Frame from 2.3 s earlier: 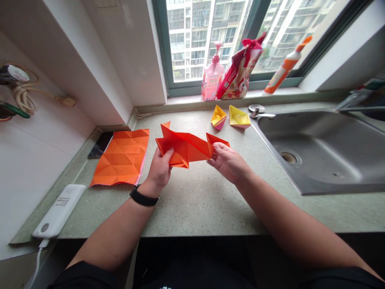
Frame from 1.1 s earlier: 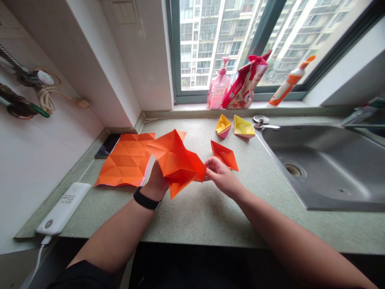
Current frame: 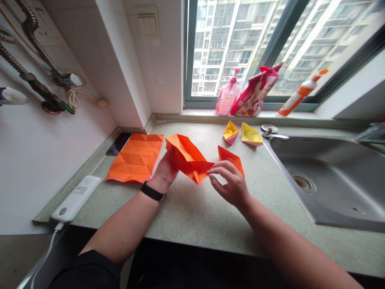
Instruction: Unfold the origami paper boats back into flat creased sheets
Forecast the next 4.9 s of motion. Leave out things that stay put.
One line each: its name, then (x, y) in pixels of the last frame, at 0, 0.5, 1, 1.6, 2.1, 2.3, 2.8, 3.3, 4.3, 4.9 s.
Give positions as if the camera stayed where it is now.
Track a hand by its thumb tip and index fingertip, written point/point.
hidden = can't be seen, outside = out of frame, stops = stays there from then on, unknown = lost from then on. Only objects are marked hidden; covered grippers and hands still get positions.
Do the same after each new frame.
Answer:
orange origami paper: (189, 160) (189, 165) (198, 172) (211, 170) (194, 168) (195, 172) (191, 178) (190, 184) (193, 184) (197, 181)
left hand: (175, 147)/(177, 147) (178, 147)/(177, 155) (193, 147)/(189, 155) (196, 186)/(191, 159) (183, 174)/(177, 165) (179, 174)/(180, 167) (172, 167)/(177, 162) (176, 185)/(168, 187) (172, 181)/(172, 167) (164, 156)/(161, 156)
right hand: (211, 175)/(208, 175) (200, 178)/(200, 177) (214, 178)/(190, 166) (230, 161)/(209, 161) (214, 169)/(212, 155) (206, 162)/(207, 160) (208, 171)/(207, 162) (202, 179)/(201, 172) (206, 166)/(206, 170) (221, 172)/(213, 156)

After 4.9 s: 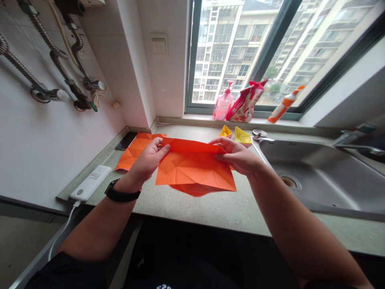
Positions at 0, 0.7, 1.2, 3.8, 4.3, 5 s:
orange origami paper: (195, 166) (186, 173) (184, 175) (194, 172) (193, 174) (190, 175)
left hand: (170, 145)/(167, 146) (171, 152)/(169, 152) (171, 150)/(171, 150) (193, 174)/(192, 170) (193, 177)/(193, 167) (180, 160)/(179, 153)
right hand: (214, 158)/(208, 148) (195, 151)/(201, 149) (194, 157)/(192, 153) (203, 142)/(200, 142) (187, 159)/(182, 156) (184, 158)/(181, 152)

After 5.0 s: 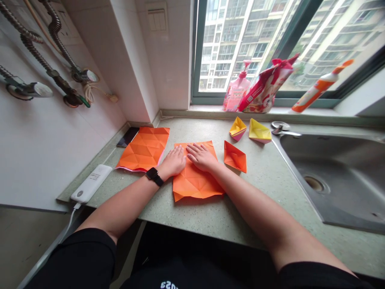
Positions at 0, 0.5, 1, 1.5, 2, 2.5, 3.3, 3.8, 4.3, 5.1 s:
orange origami paper: (196, 174) (196, 174) (195, 175) (197, 172) (200, 172) (201, 174) (202, 170) (201, 172) (197, 173) (193, 173)
left hand: (185, 158)/(184, 150) (194, 152)/(191, 144) (192, 152)/(192, 145) (196, 152)/(192, 145) (196, 154)/(191, 145) unknown
right hand: (189, 156)/(186, 149) (193, 154)/(190, 145) (193, 168)/(191, 155) (206, 207)/(196, 183) (224, 195)/(218, 198) (230, 197)/(231, 202) (180, 202)/(178, 181) (168, 253)/(164, 217) (202, 195)/(204, 177) (202, 197)/(204, 179)

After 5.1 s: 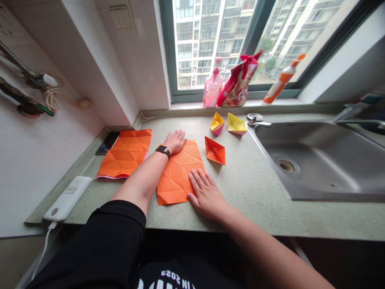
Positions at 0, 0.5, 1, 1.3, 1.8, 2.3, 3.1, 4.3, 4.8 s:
orange origami paper: (179, 172) (179, 172) (168, 164) (134, 143) (119, 147) (123, 153) stops
orange origami paper boat: (215, 151) (215, 151) (215, 151) (215, 151) (215, 151) (215, 151) (215, 151) (187, 163) (184, 165)
left hand: (185, 141)/(186, 133) (172, 145)/(171, 143) (153, 130)/(154, 131) (113, 100)/(115, 94) (107, 162)/(105, 154) unknown
right hand: (188, 194)/(189, 176) (191, 187)/(189, 175) (191, 171)/(197, 153) (161, 158)/(158, 156) (137, 157)/(137, 157) (139, 161)/(146, 148) (146, 163)/(144, 157) (191, 160)/(195, 160) (189, 162)/(190, 163)

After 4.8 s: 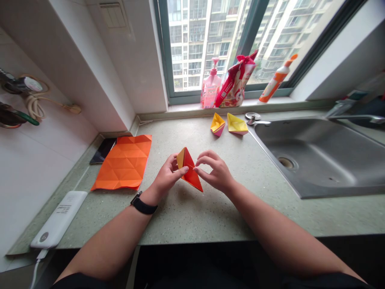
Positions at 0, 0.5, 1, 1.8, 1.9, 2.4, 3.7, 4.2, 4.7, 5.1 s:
orange origami paper boat: (191, 171) (194, 179) (204, 158) (193, 175) (193, 176) (198, 182) (193, 174) (184, 162) (184, 161) (181, 159)
golden yellow paper boat: (181, 158) (185, 164) (183, 164) (154, 157) stops
left hand: (190, 168)/(186, 158) (194, 173)/(187, 159) (179, 158)/(177, 154) (188, 168)/(185, 154) (188, 168)/(190, 158) (193, 175)/(194, 163) (183, 170)/(178, 180) (173, 164)/(170, 174) (172, 163)/(170, 173) (175, 162)/(173, 171)
right hand: (195, 168)/(197, 168) (191, 167)/(191, 167) (214, 153)/(215, 160) (195, 161)/(193, 162) (194, 163)/(193, 161) (195, 162)/(197, 163) (208, 157)/(210, 160) (179, 184)/(189, 186) (185, 179)/(188, 184) (188, 174)/(191, 179)

